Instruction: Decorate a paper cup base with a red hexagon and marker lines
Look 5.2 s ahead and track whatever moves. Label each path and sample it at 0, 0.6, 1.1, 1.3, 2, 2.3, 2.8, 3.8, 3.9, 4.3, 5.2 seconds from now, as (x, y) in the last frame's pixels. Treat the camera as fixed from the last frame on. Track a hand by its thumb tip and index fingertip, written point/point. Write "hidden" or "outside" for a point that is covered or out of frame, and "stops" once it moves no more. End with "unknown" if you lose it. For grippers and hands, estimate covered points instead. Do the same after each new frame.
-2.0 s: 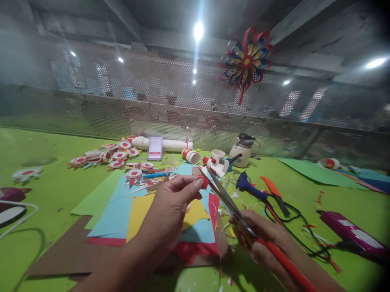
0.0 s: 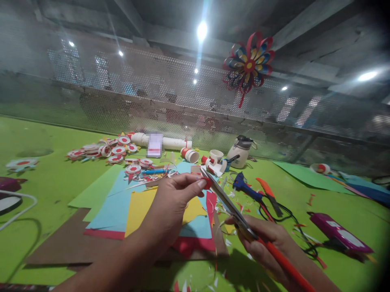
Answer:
large scissors with red and yellow handles: (245, 228) (248, 229) (254, 215) (254, 215) stops
small red paper hexagon: (207, 183) (207, 183) (204, 180) (203, 177) (210, 188) (225, 242) (242, 291) outside outside outside (193, 198)
left hand: (208, 181)/(208, 185) (208, 180)/(207, 185) (204, 176)/(205, 179) (203, 176)/(204, 176) (210, 188)/(207, 188) (231, 244)/(223, 237) outside/(233, 267) outside/(200, 286) outside/(200, 280) outside/(204, 273) (200, 204)/(193, 197)
right hand: (245, 244)/(225, 231) (244, 239)/(228, 229) (252, 221)/(251, 212) (256, 220)/(252, 212) (234, 203)/(225, 204) (232, 244)/(226, 246) outside outside outside outside (190, 195)/(194, 200)

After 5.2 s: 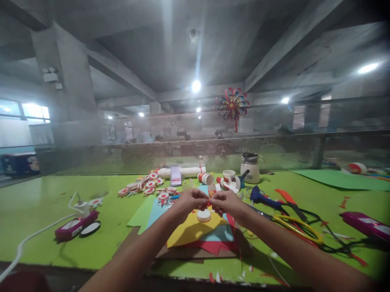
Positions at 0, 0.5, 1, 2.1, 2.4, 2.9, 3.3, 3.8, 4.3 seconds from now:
left hand: (214, 202)/(210, 201) (213, 199)/(211, 200) (213, 197)/(211, 203) (206, 220)/(207, 206) (206, 220)/(207, 205) (207, 222)/(206, 212) stops
right hand: (207, 198)/(212, 205) (209, 197)/(214, 203) (212, 200)/(216, 207) (212, 201)/(219, 208) (212, 202)/(220, 207) (214, 201)/(220, 207) (213, 202)/(220, 208) (215, 200)/(221, 206) (217, 201)/(222, 207)

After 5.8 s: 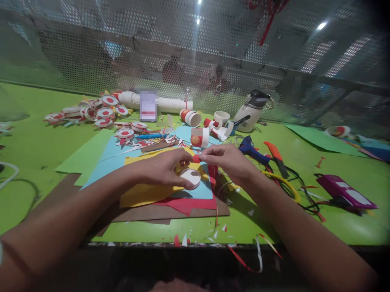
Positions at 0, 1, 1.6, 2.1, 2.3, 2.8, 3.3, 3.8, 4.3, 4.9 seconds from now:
blue hot glue gun: (254, 152) (254, 152) (254, 152) (254, 152) (254, 152) (249, 146) (249, 146) (291, 130) (234, 150) (226, 168)
left hand: (194, 184)/(192, 165) (193, 159)/(194, 158) (183, 147)/(182, 146) (182, 146)/(176, 153) (190, 163)/(186, 159) (194, 187)/(191, 165) (193, 185)/(187, 175) stops
right hand: (198, 157)/(202, 161) (195, 155)/(197, 163) (207, 139)/(207, 139) (206, 142)/(206, 140) (217, 133)/(217, 130) (251, 145)/(252, 141) (250, 148)/(253, 144) (284, 122)/(282, 122) (243, 165)/(233, 168) (231, 175)/(228, 185)

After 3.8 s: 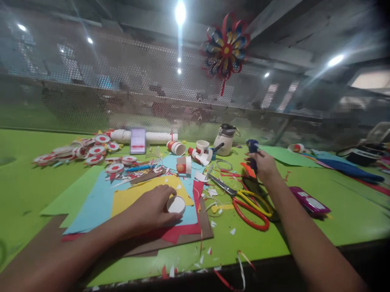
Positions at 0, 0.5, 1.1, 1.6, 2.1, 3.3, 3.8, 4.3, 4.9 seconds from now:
blue hot glue gun: (253, 154) (207, 176) (202, 191) (199, 192) stops
right hand: (246, 148)/(246, 148) (214, 187)/(210, 191) (207, 197)/(208, 206) (203, 199)/(206, 211) (203, 201)/(208, 213) (203, 199)/(210, 211) (203, 200)/(211, 211) (204, 201)/(209, 210) (204, 200)/(211, 214)

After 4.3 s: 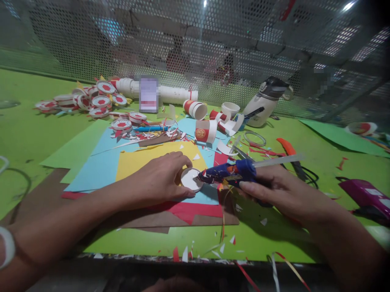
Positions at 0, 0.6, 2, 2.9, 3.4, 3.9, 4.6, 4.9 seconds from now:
blue hot glue gun: (230, 173) (231, 172) (237, 181) (272, 135) (261, 141) (257, 143) (269, 146) (269, 146)
left hand: (192, 191)/(189, 173) (194, 191)/(190, 173) (187, 187)/(186, 179) (189, 191)/(186, 176) (187, 190)/(187, 179) (186, 189)/(188, 176) (190, 186)/(194, 162) (178, 131)/(191, 141)
right hand: (237, 185)/(240, 196) (237, 184)/(243, 201) (253, 200)/(253, 202) (266, 141)/(266, 137) (261, 143)/(262, 138) (260, 145)/(260, 140) (225, 154)/(222, 157) (199, 159)/(197, 161)

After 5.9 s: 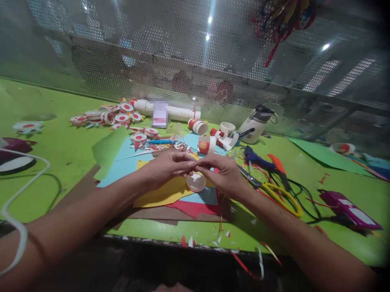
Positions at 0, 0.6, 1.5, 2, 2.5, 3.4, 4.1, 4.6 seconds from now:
small red paper hexagon: hidden (195, 166) (198, 177) (197, 179) stops
left hand: (197, 164)/(198, 167) (199, 168)/(195, 165) (199, 189)/(191, 181) (198, 188)/(194, 178) (199, 189)/(192, 182) stops
right hand: (196, 168)/(193, 168) (197, 164)/(199, 169) (200, 176)/(202, 177) (202, 177)/(202, 180) (200, 176)/(201, 179) (202, 178)/(203, 181) (201, 183)/(201, 189) (202, 194)/(198, 184)

